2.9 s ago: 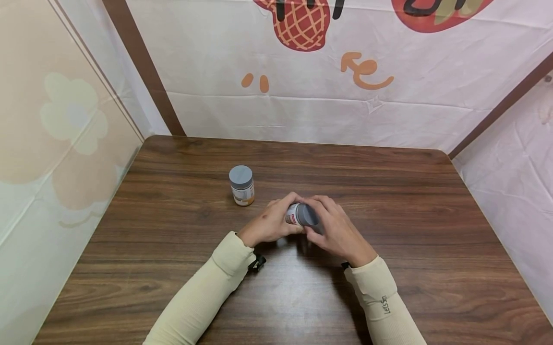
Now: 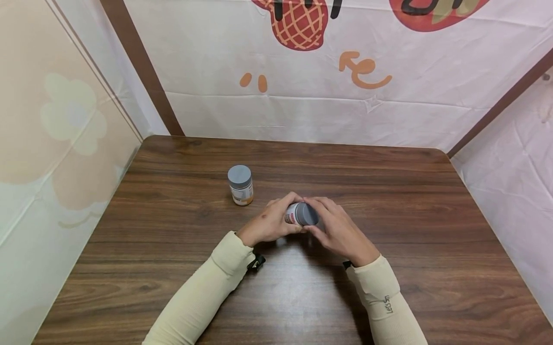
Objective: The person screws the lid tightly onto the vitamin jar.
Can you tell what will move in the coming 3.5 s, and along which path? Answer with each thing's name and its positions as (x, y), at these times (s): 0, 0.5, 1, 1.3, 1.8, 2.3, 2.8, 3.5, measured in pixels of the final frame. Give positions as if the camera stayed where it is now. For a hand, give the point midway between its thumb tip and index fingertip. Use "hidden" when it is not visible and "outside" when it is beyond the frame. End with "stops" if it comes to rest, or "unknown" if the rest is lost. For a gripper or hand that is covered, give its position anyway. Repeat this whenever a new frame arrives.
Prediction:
vitamin jar with grey lid and red-marked label: (298, 214) (301, 212) (301, 211) (300, 208) (300, 204) (306, 199) (314, 196) (322, 191)
left hand: (293, 216) (294, 215) (294, 213) (291, 211) (293, 204) (297, 199) (301, 197) (309, 192)
right hand: (293, 214) (293, 212) (295, 209) (296, 208) (297, 207) (302, 207) (310, 207) (317, 205)

